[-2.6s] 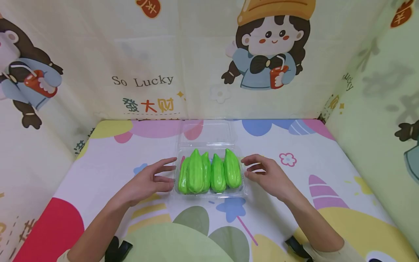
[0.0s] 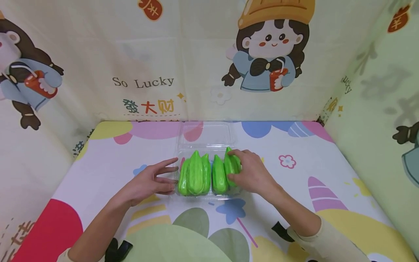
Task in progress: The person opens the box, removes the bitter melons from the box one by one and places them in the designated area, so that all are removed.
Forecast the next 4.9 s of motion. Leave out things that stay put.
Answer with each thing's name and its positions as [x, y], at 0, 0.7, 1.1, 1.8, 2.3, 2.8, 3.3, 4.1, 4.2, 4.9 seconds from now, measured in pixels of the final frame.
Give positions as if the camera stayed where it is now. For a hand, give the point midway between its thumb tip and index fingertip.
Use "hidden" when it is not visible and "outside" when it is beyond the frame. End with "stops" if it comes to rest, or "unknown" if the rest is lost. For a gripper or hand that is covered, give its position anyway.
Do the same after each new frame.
green bitter melon: [232, 167] [237, 162] [246, 158] [261, 151] [261, 153] [260, 157] stops
right hand: [229, 167] [236, 159] [245, 155] [260, 147] [260, 150] [259, 154] stops

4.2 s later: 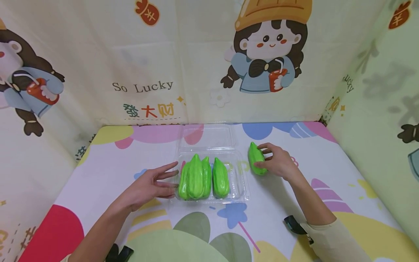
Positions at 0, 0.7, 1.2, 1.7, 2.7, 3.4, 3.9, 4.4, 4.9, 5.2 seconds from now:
right hand: [256, 157] [257, 156] [258, 154] [257, 152] [240, 156] [223, 166] [218, 172] [215, 177] stops

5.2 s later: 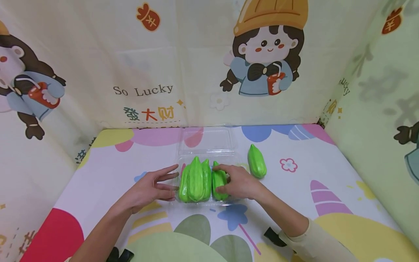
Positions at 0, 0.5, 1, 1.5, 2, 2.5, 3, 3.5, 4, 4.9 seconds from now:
green bitter melon: [219, 181] [219, 181] [220, 179] [221, 176] [223, 173] [229, 169] [243, 159] [253, 155] [262, 151] [271, 147]
right hand: [214, 182] [214, 182] [216, 178] [216, 176] [220, 173] [228, 168] [242, 160] [252, 154] [261, 149] [271, 145]

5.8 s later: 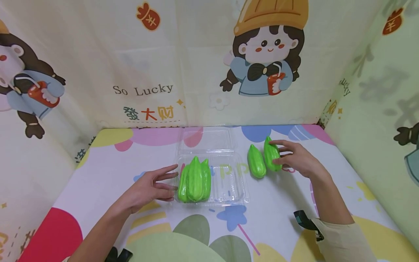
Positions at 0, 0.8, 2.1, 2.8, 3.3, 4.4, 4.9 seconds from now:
right hand: [272, 154] [270, 157] [270, 158] [275, 148] [271, 145] [237, 160] [217, 166]

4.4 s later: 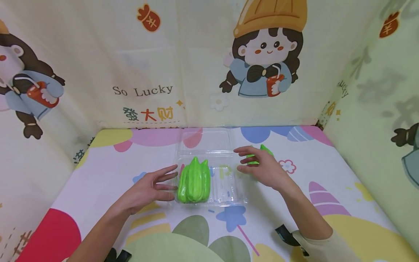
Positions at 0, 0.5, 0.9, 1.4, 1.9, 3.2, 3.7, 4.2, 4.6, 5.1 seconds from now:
green bitter melon: [194, 180] [194, 180] [194, 180] [194, 180] [195, 180] [197, 180] [202, 177] [213, 171] [231, 163] [249, 155]
right hand: [236, 161] [217, 167] [205, 171] [196, 174] [192, 177] [193, 179] [200, 175] [212, 170] [231, 162] [248, 153]

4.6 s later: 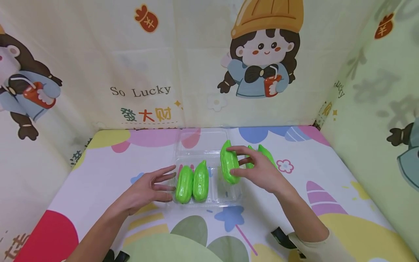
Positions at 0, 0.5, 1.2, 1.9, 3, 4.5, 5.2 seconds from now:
green bitter melon: [229, 163] [247, 155] [262, 149] [276, 147] [283, 153] [281, 160] [281, 160]
right hand: [229, 162] [246, 152] [263, 145] [276, 143] [284, 147] [279, 155] [280, 152]

